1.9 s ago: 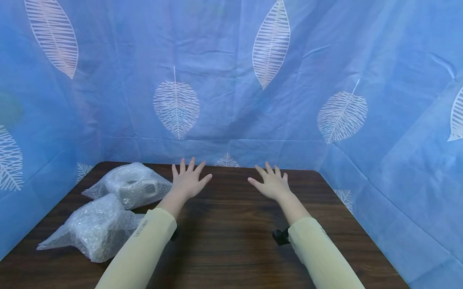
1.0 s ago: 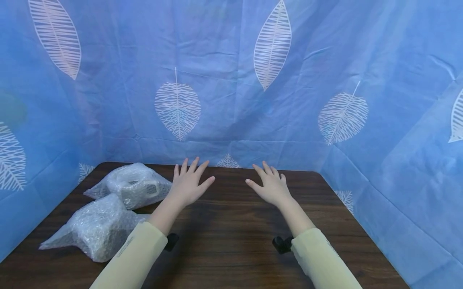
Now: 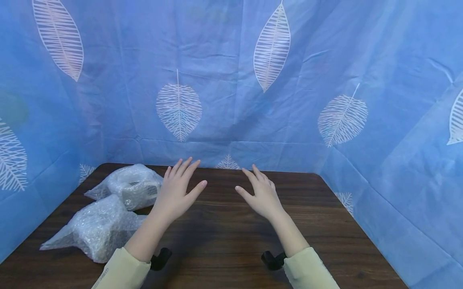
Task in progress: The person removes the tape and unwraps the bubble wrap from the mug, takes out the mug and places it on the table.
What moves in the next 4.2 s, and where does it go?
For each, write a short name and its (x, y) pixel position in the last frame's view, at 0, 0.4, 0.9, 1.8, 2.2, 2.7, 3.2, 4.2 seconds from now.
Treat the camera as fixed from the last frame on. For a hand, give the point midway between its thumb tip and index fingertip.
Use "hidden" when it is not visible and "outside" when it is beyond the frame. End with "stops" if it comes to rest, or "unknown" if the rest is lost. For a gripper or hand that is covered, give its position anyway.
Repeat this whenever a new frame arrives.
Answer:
left hand: (209, 171) (193, 169) (171, 166) (114, 163) (99, 166) (94, 175) (98, 183) (105, 200)

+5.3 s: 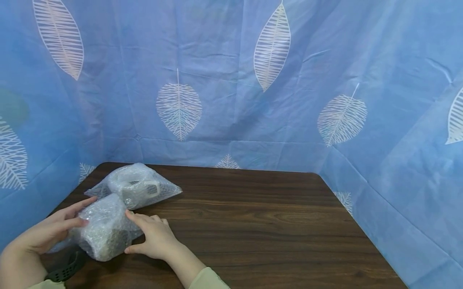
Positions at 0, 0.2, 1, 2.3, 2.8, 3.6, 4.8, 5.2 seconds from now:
bubble wrap sheet: (104, 227) (105, 226) (109, 226) (123, 215) (136, 213) (152, 211) (182, 206) (191, 201)
cream ceramic mug: (105, 229) (106, 228) (110, 227) (125, 217) (137, 215) (153, 212) (182, 206) (190, 202)
left hand: (100, 206) (101, 207) (105, 207) (121, 201) (134, 199) (154, 196) (182, 195) (193, 190)
right hand: (129, 230) (130, 229) (131, 227) (147, 215) (157, 211) (173, 207) (202, 201) (210, 199)

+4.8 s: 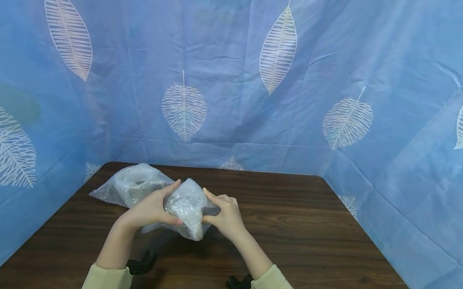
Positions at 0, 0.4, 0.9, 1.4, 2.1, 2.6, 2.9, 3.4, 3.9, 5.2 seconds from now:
bubble wrap sheet: (188, 209) (197, 205) (212, 196) (225, 191) (230, 194) (232, 201) (232, 204) stops
cream ceramic mug: (188, 210) (196, 205) (211, 198) (225, 192) (230, 196) (231, 203) (231, 206) stops
left hand: (188, 198) (198, 193) unknown
right hand: (207, 204) (215, 202) (231, 194) (244, 189) (250, 192) (249, 199) (249, 201) (248, 202) (250, 203) (241, 196)

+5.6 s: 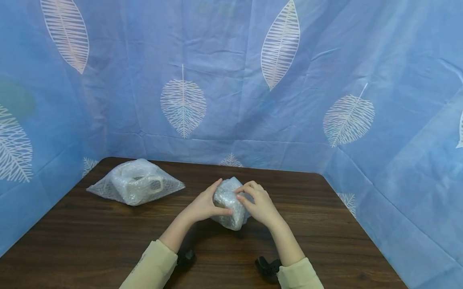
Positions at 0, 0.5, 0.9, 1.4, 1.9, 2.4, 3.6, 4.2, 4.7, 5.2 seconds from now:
clear tape strip: hidden hidden hidden hidden hidden hidden hidden (247, 194) (245, 178) (256, 173)
right hand: (240, 196) (231, 199) (227, 199) (231, 202) (230, 205) (230, 208) (239, 200) (250, 198) (255, 203) (250, 200)

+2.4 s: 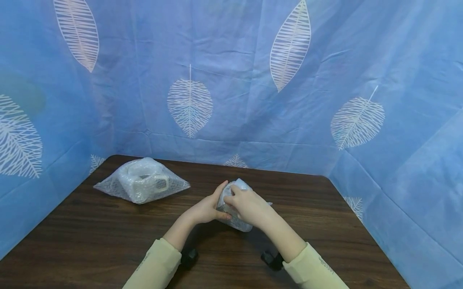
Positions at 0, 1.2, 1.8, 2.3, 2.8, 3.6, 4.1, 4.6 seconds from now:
clear tape strip: hidden hidden (254, 196) (251, 180) (262, 175) (262, 175) (262, 175) hidden
left hand: (235, 197) (235, 197) (236, 197) (235, 197) (232, 193) (232, 190) (231, 184) (223, 175)
right hand: (235, 209) (244, 201) (255, 200) (261, 205) (256, 201) stops

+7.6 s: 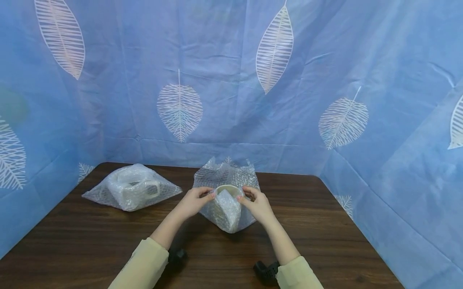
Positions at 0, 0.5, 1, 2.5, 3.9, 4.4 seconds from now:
left hand: (221, 192) (219, 198) (214, 199) (193, 215) (195, 198) (198, 203)
right hand: (245, 191) (247, 195) (256, 197) (276, 209) unknown

